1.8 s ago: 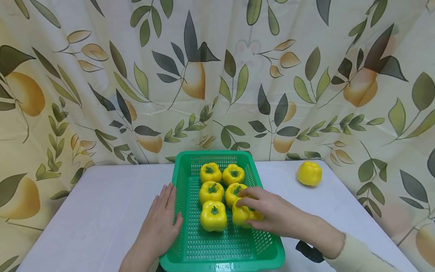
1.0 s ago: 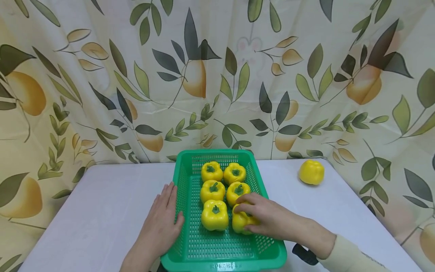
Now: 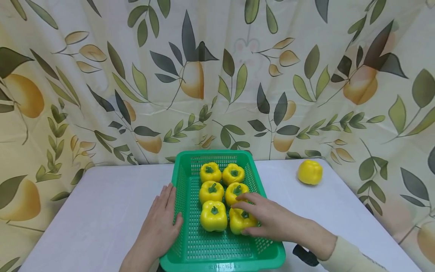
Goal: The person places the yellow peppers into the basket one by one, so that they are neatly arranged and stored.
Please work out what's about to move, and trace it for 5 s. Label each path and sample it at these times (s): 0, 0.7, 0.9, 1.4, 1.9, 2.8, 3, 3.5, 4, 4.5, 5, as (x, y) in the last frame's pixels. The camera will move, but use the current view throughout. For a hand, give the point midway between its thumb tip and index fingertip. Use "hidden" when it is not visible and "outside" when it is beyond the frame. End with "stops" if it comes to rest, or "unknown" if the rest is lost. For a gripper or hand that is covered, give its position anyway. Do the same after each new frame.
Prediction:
yellow bell pepper: (309, 172) (309, 172) (309, 172) (309, 172) (309, 172) (309, 173) (309, 172) (309, 172) (311, 175) (314, 178) (315, 182)
right hand: (244, 219) (263, 196) (270, 191) (286, 181) (297, 177) (308, 173) (309, 171) (311, 173) (315, 175) (318, 178) (317, 182)

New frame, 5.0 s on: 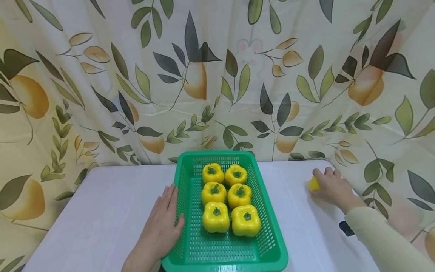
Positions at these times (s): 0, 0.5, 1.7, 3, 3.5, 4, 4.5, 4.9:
yellow bell pepper: (319, 184) (321, 186) (317, 187) (309, 184) (302, 181) (296, 180) (285, 183) (270, 193)
right hand: (321, 184) (322, 182) (319, 183) (309, 181) (304, 179) (298, 179) (286, 184) (272, 195)

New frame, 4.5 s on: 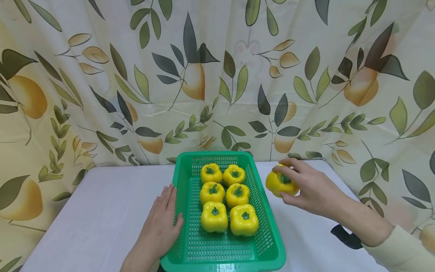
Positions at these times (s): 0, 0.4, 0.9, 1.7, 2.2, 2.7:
yellow bell pepper: (282, 182) (268, 192) (253, 204) (239, 228) (233, 241) (227, 245)
right hand: (283, 183) (270, 193) (254, 205) (237, 234) (232, 247) (235, 248)

